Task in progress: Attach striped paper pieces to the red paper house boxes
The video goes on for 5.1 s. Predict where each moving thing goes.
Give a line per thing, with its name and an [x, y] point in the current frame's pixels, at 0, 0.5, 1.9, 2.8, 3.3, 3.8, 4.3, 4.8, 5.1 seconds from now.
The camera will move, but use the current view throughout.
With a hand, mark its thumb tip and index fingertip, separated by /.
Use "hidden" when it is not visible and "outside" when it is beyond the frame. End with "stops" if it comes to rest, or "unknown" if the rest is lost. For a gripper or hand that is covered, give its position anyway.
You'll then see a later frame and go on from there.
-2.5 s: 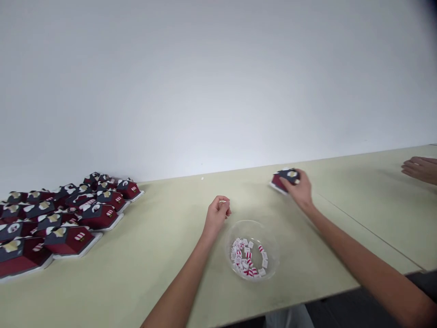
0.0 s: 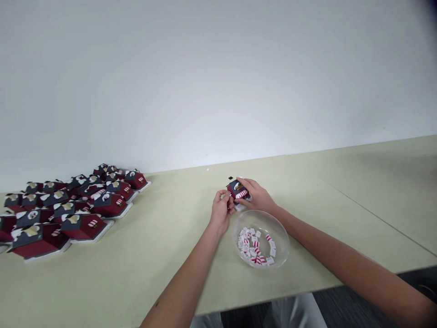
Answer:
red paper house box: [238, 191] [238, 192] [240, 193] [241, 192] [240, 196] [227, 193] [229, 194] [237, 195] [238, 195]
red and white striped paper piece: [226, 193] [227, 194] [230, 194] [239, 199] [243, 202] hidden hidden hidden hidden
left hand: [232, 192]/[228, 195] [232, 191]/[227, 195] [233, 191]/[228, 193] [240, 196]/[235, 184] [244, 201]/[237, 180] [231, 197]/[223, 178] [233, 197]/[225, 178] [240, 200]/[234, 179] [241, 200]/[235, 179]
right hand: [238, 200]/[237, 178] [237, 200]/[236, 179] [239, 200]/[238, 178] [248, 185]/[241, 177] [248, 181]/[237, 179] [258, 215]/[256, 208] [249, 202]/[255, 203] [246, 181]/[244, 184] [245, 181]/[243, 185]

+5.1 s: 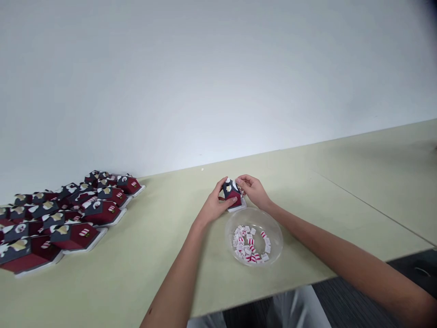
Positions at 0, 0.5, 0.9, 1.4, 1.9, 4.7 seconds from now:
red paper house box: [231, 194] [231, 194] [231, 195] [232, 196] [182, 224] hidden
left hand: [235, 199]/[228, 178] [236, 199]/[229, 178] [236, 200]/[227, 177] [237, 201]/[235, 183] [189, 223]/[183, 206] [99, 203]/[105, 202]
right hand: [237, 180]/[237, 183] [237, 181]/[236, 184] [236, 182]/[237, 184] [237, 184]/[235, 187] [250, 177]/[249, 181] [245, 181]/[247, 188]

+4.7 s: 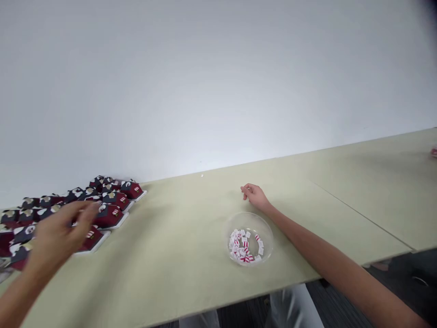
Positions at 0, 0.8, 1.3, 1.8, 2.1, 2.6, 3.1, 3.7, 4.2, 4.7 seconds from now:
left hand: [112, 205]/[115, 205] [217, 194]/[217, 194] [226, 191]/[226, 178] [220, 191]/[220, 182] [235, 200]/[238, 186] [230, 195]/[228, 199] [222, 194]/[223, 197] [225, 196]/[226, 198] [226, 197]/[227, 199] [229, 197]/[228, 201]
right hand: [242, 188]/[244, 194] [259, 172]/[243, 176] [255, 174]/[245, 179] [253, 174]/[244, 181] [235, 190]/[228, 196] [247, 180]/[246, 188] [245, 186]/[245, 193] [240, 196]/[242, 200] [240, 197]/[241, 199] [240, 195]/[244, 202]

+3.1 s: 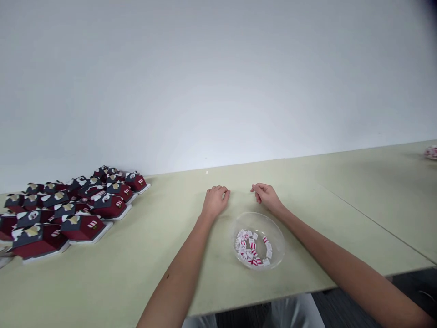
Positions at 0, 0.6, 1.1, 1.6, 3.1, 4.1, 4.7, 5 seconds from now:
red paper house box: [108, 206] [108, 206] [108, 206] [108, 206] [118, 203] [242, 188] [237, 187] [237, 187]
left hand: [229, 191]/[229, 195] [231, 193]/[231, 196] [232, 195]/[233, 197] [235, 195]/[233, 199] [127, 200]/[123, 192] [234, 195]/[242, 184] [228, 191]/[221, 181] [228, 191]/[226, 191]
right hand: [253, 184]/[252, 192] [247, 195]/[249, 199] [247, 195]/[248, 198] [247, 194]/[251, 201] [246, 192]/[250, 200] [242, 197]/[243, 180] stops

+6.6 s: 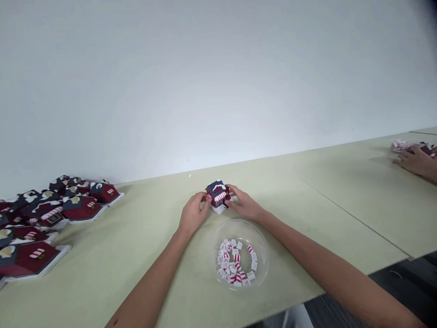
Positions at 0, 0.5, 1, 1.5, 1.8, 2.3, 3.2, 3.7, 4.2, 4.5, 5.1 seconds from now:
red paper house box: [217, 195] [220, 196] [220, 196] [220, 196] [221, 196] [219, 197] [224, 202] [215, 202] [101, 208] [82, 217] [70, 224]
left hand: [210, 199]/[210, 199] [215, 203]/[214, 202] [216, 203]/[214, 203] [216, 203]/[214, 203] [215, 203]/[213, 202] [216, 202]/[210, 191] [228, 211]/[222, 186] [219, 206]/[214, 184] [120, 202]/[86, 199] [101, 213]/[69, 209] [91, 221]/[60, 213]
right hand: [227, 202]/[224, 186] [225, 203]/[224, 186] [224, 204]/[224, 187] [224, 205]/[224, 187] [225, 206]/[224, 187] [224, 211]/[222, 188] [226, 213]/[221, 188] [227, 213]/[222, 190] [236, 200]/[236, 192] [250, 184]/[251, 181] [356, 174]/[359, 173]

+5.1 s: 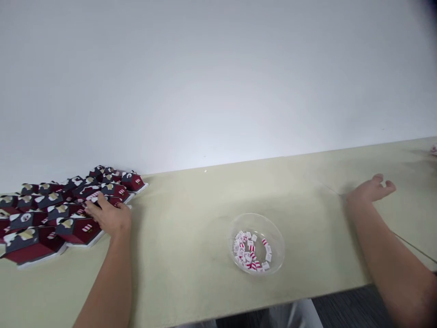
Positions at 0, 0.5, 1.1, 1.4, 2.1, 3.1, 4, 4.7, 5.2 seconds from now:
red paper house box: hidden hidden [365, 178] [365, 178] hidden [241, 191] [237, 195] stops
left hand: [123, 203]/[100, 194] [127, 197]/[110, 187] [142, 190]/[136, 180] [172, 186]/[171, 178] [258, 250]/[259, 246] [230, 185]/[230, 188] [228, 186]/[228, 190] stops
right hand: [381, 176]/[385, 176] outside/[412, 174] [327, 175]/[331, 172] [350, 170]/[377, 156] unknown

